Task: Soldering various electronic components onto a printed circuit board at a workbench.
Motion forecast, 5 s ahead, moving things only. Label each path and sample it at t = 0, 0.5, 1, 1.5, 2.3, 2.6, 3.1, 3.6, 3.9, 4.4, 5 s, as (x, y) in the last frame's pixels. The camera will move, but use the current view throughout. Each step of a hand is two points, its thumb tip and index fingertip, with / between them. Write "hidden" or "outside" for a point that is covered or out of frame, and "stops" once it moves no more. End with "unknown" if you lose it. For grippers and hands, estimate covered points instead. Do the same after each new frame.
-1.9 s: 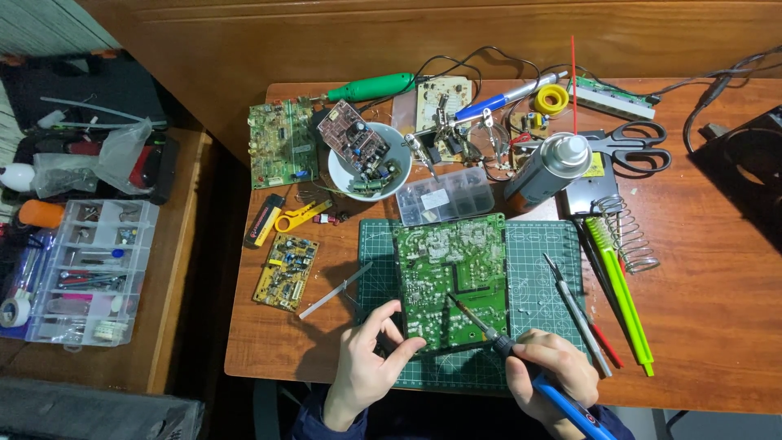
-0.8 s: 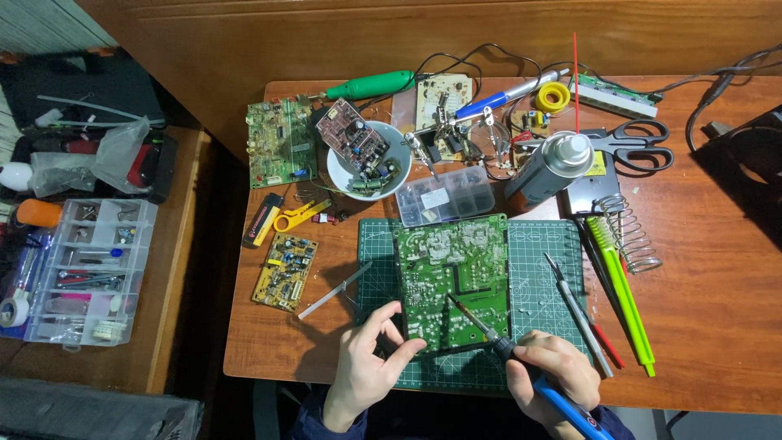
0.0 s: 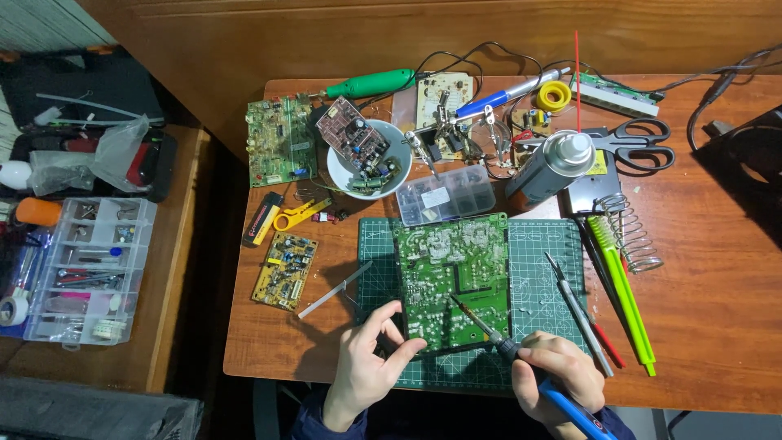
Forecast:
large green circuit board: (455, 282) (452, 281) (438, 275) (421, 263) (443, 260) (444, 260) (444, 261) (447, 272) stops
blue-handled soldering iron: (511, 351) (515, 353) (591, 358) (589, 356) (574, 342) (568, 339) (533, 340) (511, 353) (504, 353) stops
black curved tweezers: (360, 312) (361, 310) (352, 309) (349, 309) (365, 302) (359, 303) (359, 308) (351, 331) (350, 336) stops
left hand: (419, 342)/(403, 304) (420, 341)/(402, 304) (404, 327)/(388, 293) (392, 315)/(375, 283) (411, 309)/(394, 273) (408, 314)/(395, 278) (410, 316)/(409, 289) (406, 330)/(409, 319) (408, 334)/(412, 324) (412, 338)/(416, 332) (409, 339)/(415, 335)
right hand: (519, 359)/(524, 352) (525, 365)/(529, 354) (616, 367)/(615, 362) (613, 359)/(609, 356) (594, 349)/(592, 346) (584, 346)/(584, 343) (543, 354)/(549, 344) (519, 367)/(526, 357) (507, 368)/(516, 359) stops

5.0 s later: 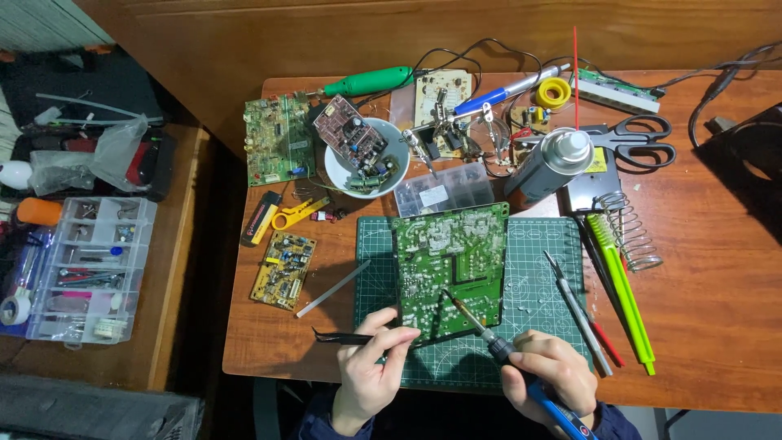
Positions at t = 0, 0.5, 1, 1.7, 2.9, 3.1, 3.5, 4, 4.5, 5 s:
right hand: (505, 365)/(512, 358) (512, 368)/(522, 354) (523, 367)/(528, 354) (525, 365)/(532, 353) (524, 364)/(532, 351) (520, 362)/(528, 351) (514, 363)/(525, 354) (517, 363)/(526, 354) (523, 366)/(531, 354) (507, 362)/(516, 359)

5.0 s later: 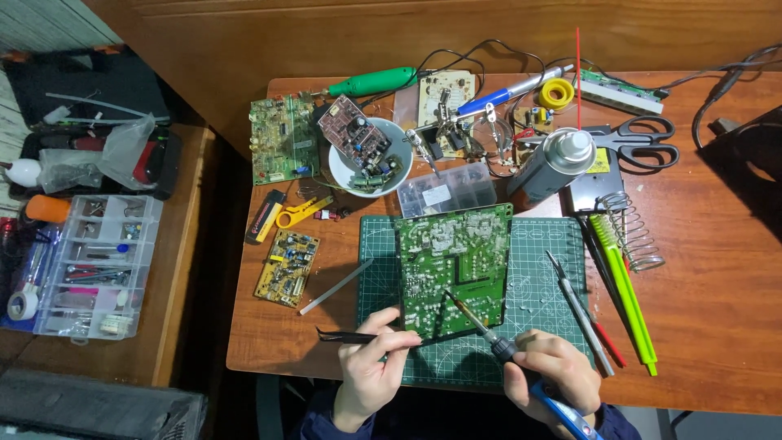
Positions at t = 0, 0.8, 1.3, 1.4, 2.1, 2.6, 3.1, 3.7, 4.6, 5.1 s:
black curved tweezers: (353, 337) (353, 340) (354, 339) (354, 338) (350, 338) (355, 341) (358, 334) (371, 329) stops
left hand: (407, 334)/(417, 339) (411, 337)/(416, 340) (409, 335)/(416, 341) (409, 335)/(416, 341) (411, 333)/(404, 320) (412, 335)/(410, 328) (412, 331)/(410, 327) (406, 331)/(411, 334) stops
right hand: (508, 360)/(518, 357) (511, 363)/(519, 357) (511, 365)/(522, 354) (518, 363)/(528, 356) (524, 357)/(532, 346) (521, 363)/(530, 349) (517, 364)/(526, 353) (511, 365)/(517, 359) stops

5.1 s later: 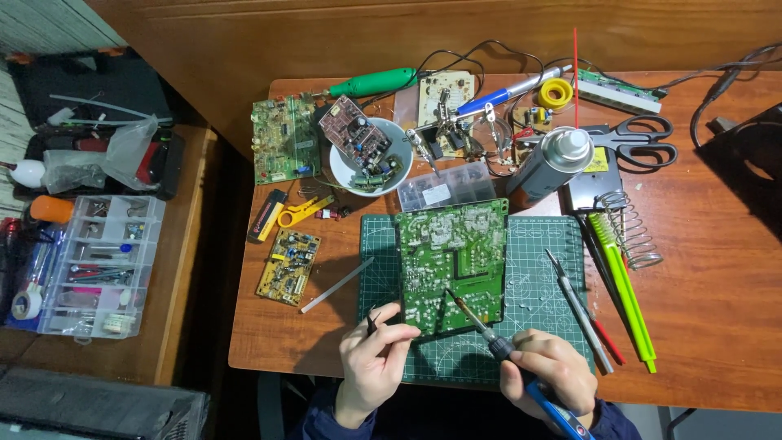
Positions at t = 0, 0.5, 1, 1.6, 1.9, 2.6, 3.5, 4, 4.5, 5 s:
blue-handled soldering iron: (501, 348) (503, 351) (504, 350) (504, 345) (503, 344) (510, 348) (514, 349) (517, 342) (525, 330) (521, 328)
right hand: (507, 360)/(513, 355) (506, 363)/(516, 358) (510, 359)/(517, 357) (507, 356)/(515, 354) (507, 356)/(515, 351) (516, 358)/(524, 354) (518, 362)/(526, 356) (524, 354)/(532, 349) (534, 338)/(541, 336) (528, 338)/(538, 333)

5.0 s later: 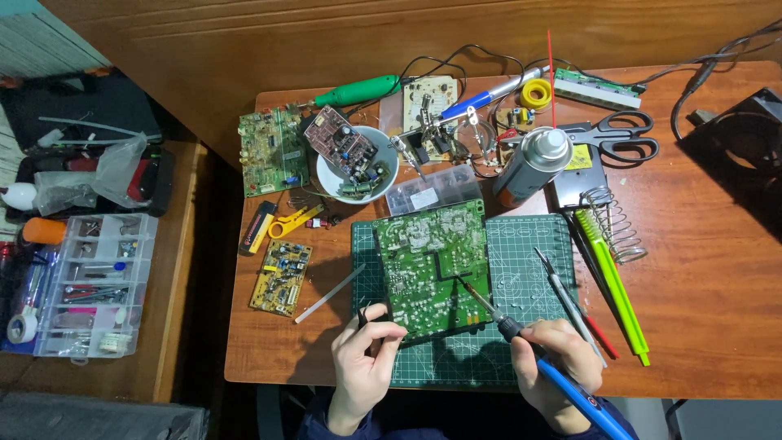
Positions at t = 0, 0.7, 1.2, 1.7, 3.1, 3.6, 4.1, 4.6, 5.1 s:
right hand: (518, 338)/(527, 333) (529, 342)/(536, 337) (530, 339)/(536, 336) (526, 340)/(531, 335) (526, 341)/(536, 336) (525, 340)/(535, 337) (530, 339)/(539, 337) (532, 343)/(540, 337) (534, 349)/(538, 341)

